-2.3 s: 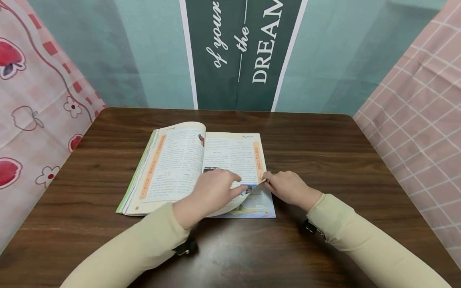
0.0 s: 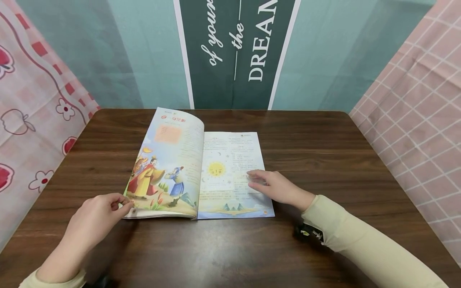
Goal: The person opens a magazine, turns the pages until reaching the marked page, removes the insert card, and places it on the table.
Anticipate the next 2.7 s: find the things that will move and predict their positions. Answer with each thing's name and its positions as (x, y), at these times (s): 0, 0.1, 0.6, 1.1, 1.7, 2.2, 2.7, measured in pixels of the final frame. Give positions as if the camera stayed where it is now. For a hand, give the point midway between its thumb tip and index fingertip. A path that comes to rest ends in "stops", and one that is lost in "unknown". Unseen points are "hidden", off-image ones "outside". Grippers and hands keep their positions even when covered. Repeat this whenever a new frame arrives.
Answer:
white card with yellow sun: (217, 169) (217, 169) (217, 169) (217, 169) (214, 166) (275, 153) (292, 160)
left hand: (133, 208) (131, 210) (130, 218) (130, 224) (132, 225) (134, 219) (134, 207)
right hand: (253, 180) (250, 178) (245, 170) (246, 167) (233, 170) (297, 162) (315, 167)

